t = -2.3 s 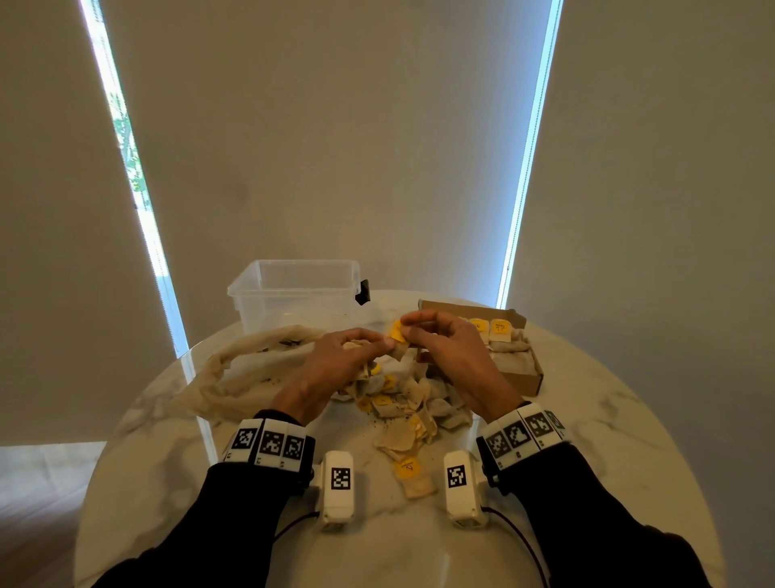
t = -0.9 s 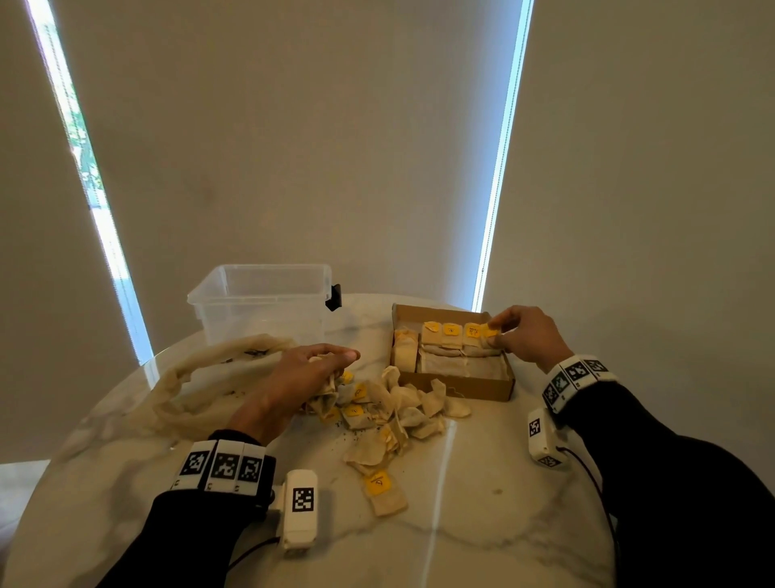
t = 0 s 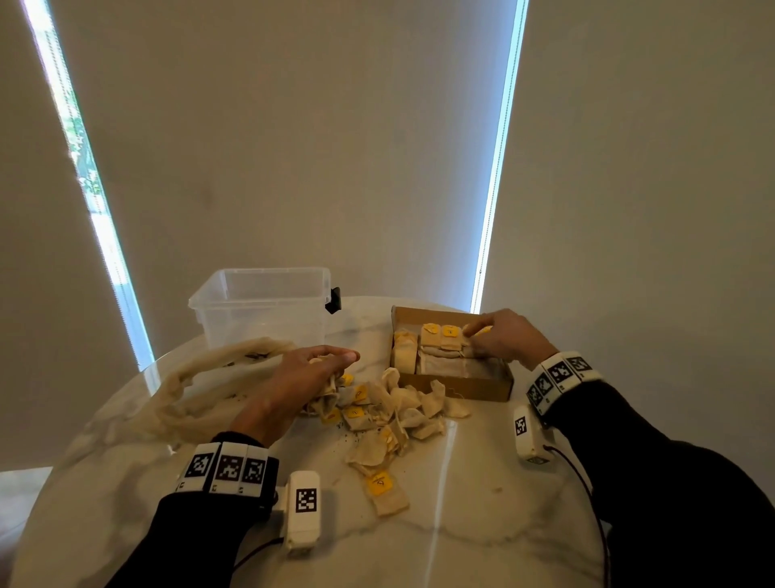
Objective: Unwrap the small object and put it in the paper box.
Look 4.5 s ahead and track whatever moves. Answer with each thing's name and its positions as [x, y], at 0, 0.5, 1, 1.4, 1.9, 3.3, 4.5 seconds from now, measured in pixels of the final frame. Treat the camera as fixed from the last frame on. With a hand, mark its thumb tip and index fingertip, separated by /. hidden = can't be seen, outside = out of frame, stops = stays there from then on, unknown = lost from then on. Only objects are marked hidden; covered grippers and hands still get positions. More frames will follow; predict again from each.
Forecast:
tea bag with yellow tag: hidden hidden [323, 353] [340, 368] [353, 359] [389, 338] [403, 354]
left hand: [353, 350]/[357, 354] [350, 348]/[356, 353] [311, 315]/[351, 345] [351, 328]/[368, 365] [349, 329]/[371, 351] [358, 355]/[357, 360] [354, 352]/[355, 359]
right hand: [473, 340]/[465, 334] [472, 348]/[466, 345] [331, 345]/[332, 339] [349, 355]/[348, 356] [355, 349]/[355, 353] [389, 338]/[392, 330] [406, 353]/[406, 342]

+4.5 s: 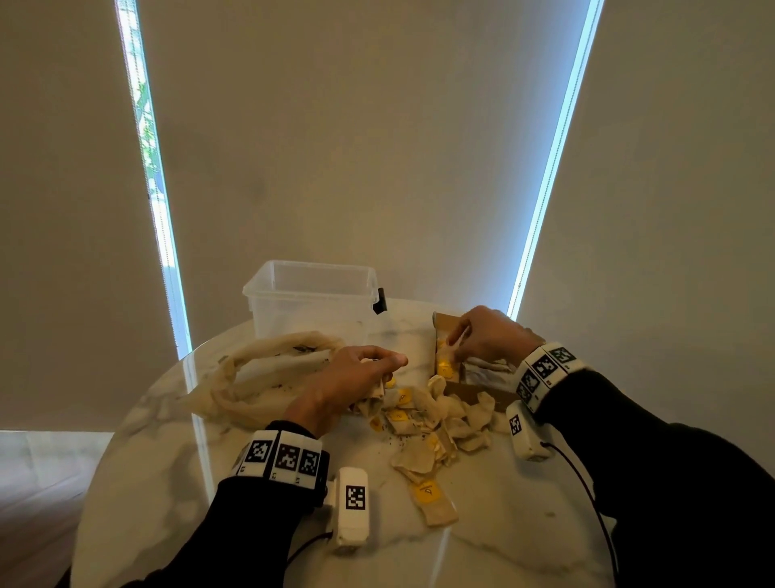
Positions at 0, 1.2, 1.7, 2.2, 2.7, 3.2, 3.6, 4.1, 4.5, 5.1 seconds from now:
tea bag with yellow tag: hidden [370, 370] [378, 373] [423, 344] [411, 358] [434, 337] [419, 352] [409, 362] [405, 384] [401, 382]
handful of tea bags: [375, 388] [367, 382] [369, 386] [366, 379] [372, 384] [354, 376] [374, 383] [368, 382] [361, 381] [360, 395]
left hand: [405, 354]/[404, 361] [369, 317]/[395, 349] [372, 324]/[399, 353] [378, 319]/[396, 350] [404, 348]/[404, 351] [373, 346]/[378, 335] [408, 338]/[408, 336] [405, 341]/[404, 344] [390, 335]/[389, 343] [401, 347]/[401, 351]
right hand: [451, 360]/[451, 349] [388, 359]/[388, 342] [385, 392]/[389, 367] [432, 333]/[426, 328] [418, 337]/[410, 336] [447, 319]/[443, 315] [426, 332]/[427, 325] [426, 334]/[422, 337] [412, 368]/[412, 355] [412, 356]/[413, 362]

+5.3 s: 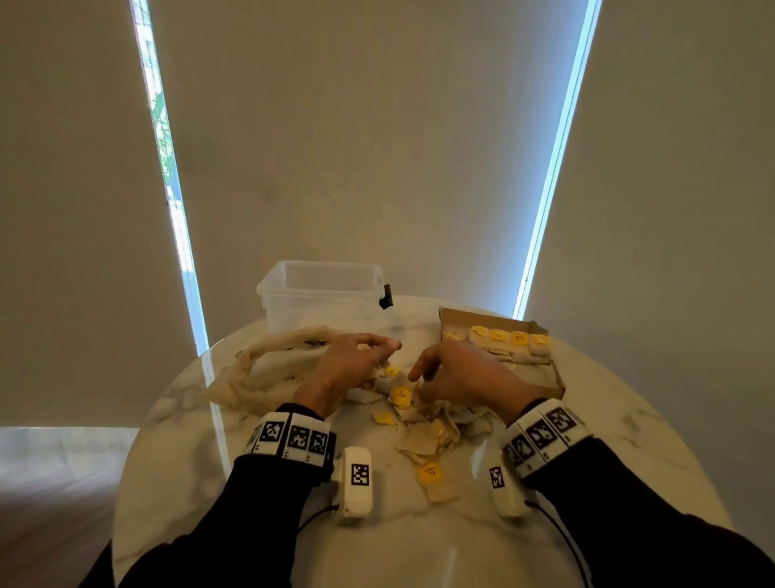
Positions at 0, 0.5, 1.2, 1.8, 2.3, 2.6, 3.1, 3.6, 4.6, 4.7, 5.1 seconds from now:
tea bag with yellow tag: [409, 370] [401, 366] [436, 362] [441, 368] [432, 359] [466, 331] [451, 343] [449, 349] hidden hidden hidden
tea bag with yellow tag: hidden hidden hidden hidden hidden hidden hidden hidden [383, 357] [383, 358] [418, 346]
handful of tea bags: [373, 376] [374, 369] [387, 379] [393, 365] [388, 361] [381, 357] [378, 354] [378, 355] [380, 372] [378, 372] [386, 372]
left hand: [398, 336]/[399, 343] [395, 329]/[398, 333] [424, 341]/[425, 349] [438, 372]/[436, 359] [433, 358]/[426, 359] [415, 349]/[411, 350] [414, 349]/[410, 351] [413, 349]/[410, 351] [373, 306]/[410, 337] [374, 304]/[412, 337] [399, 313]/[421, 341]
right hand: [414, 393]/[410, 377] [407, 359]/[409, 362] [445, 346]/[445, 350] [443, 351]/[439, 345] [431, 356]/[432, 354] [465, 330]/[470, 328] [457, 362]/[460, 363] [454, 358]/[453, 342] [402, 349]/[410, 346] [395, 359]/[410, 352] [434, 334]/[435, 327]

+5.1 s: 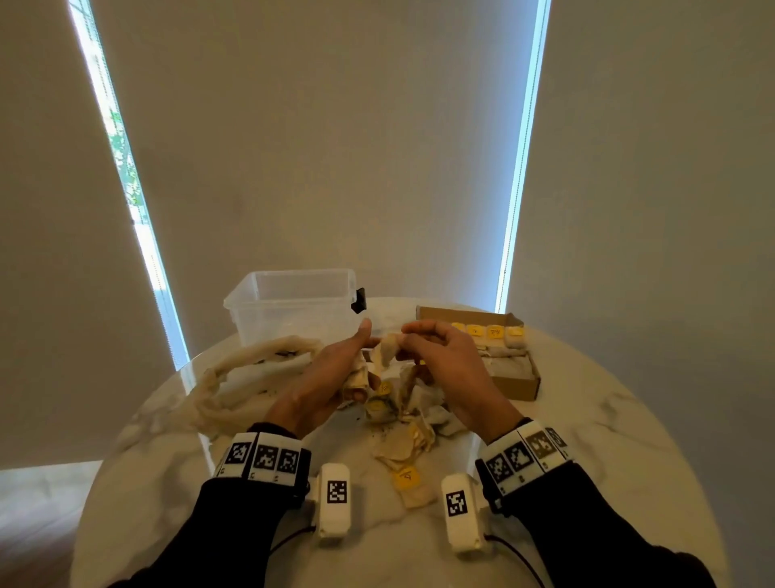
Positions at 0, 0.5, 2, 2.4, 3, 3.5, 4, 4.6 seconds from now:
tea bag with yellow tag: [387, 349] [391, 347] [384, 355] [394, 392] [407, 380] [401, 376] [382, 365] [389, 369]
left hand: [365, 317]/[392, 344] [388, 347]/[387, 354] [381, 343]/[380, 342] [372, 334]/[376, 333] [403, 377]/[405, 368] [388, 360]/[399, 358] [375, 352]/[391, 340] [368, 353]/[383, 347]
right hand: [402, 335]/[404, 329] [404, 339]/[401, 336] [405, 358]/[402, 354] [400, 359]/[401, 348] [405, 332]/[409, 321] [440, 315]/[428, 302] [427, 339]/[416, 321] [401, 350]/[392, 341]

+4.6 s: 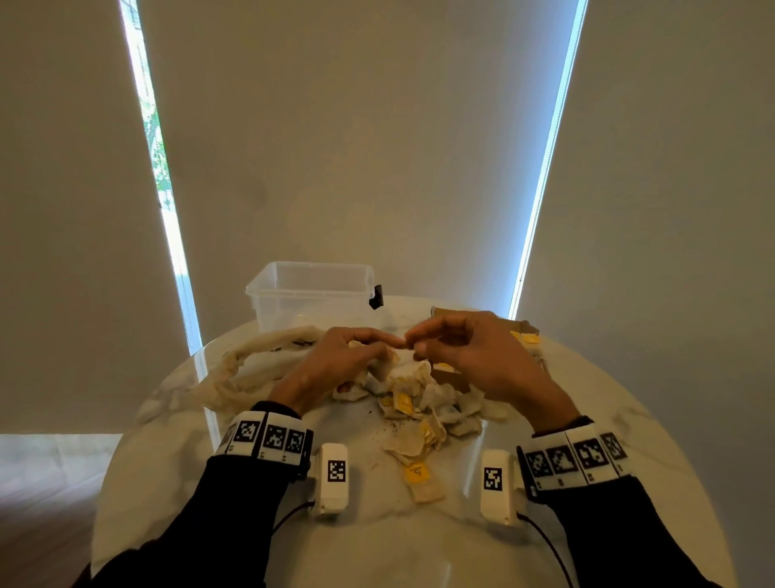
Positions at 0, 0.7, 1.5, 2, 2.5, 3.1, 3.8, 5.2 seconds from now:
tea bag with yellow tag: [406, 364] [397, 353] [413, 358] [410, 368] [437, 338] [441, 346] stops
left hand: [385, 347]/[401, 342] [393, 338]/[408, 328] [403, 348]/[416, 339] [402, 348]/[402, 351] [399, 334]/[406, 341] [391, 337]/[398, 348] [388, 337]/[396, 347] [369, 313]/[391, 337]
right hand: [420, 346]/[412, 337] [411, 361]/[422, 340] [417, 346]/[424, 325] [413, 359]/[413, 348] [443, 330]/[449, 327] [442, 358]/[450, 368] [450, 360]/[452, 361] [449, 368]/[442, 353]

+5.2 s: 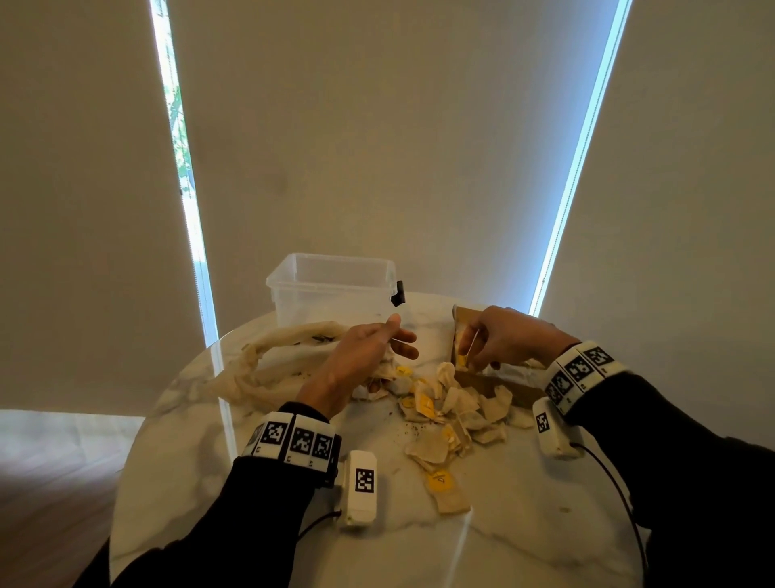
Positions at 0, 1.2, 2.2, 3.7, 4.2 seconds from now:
plain beige tea bag: hidden [390, 359] [431, 342] [458, 335] [509, 338]
left hand: [392, 311]/[414, 337] [383, 302]/[414, 341] [423, 340]/[419, 341] [417, 345]/[417, 346] [413, 340]/[417, 345]
right hand: [472, 371]/[465, 356] [392, 353]/[397, 343] [453, 331]/[451, 329] [452, 340]/[462, 314] [509, 344]/[503, 323]

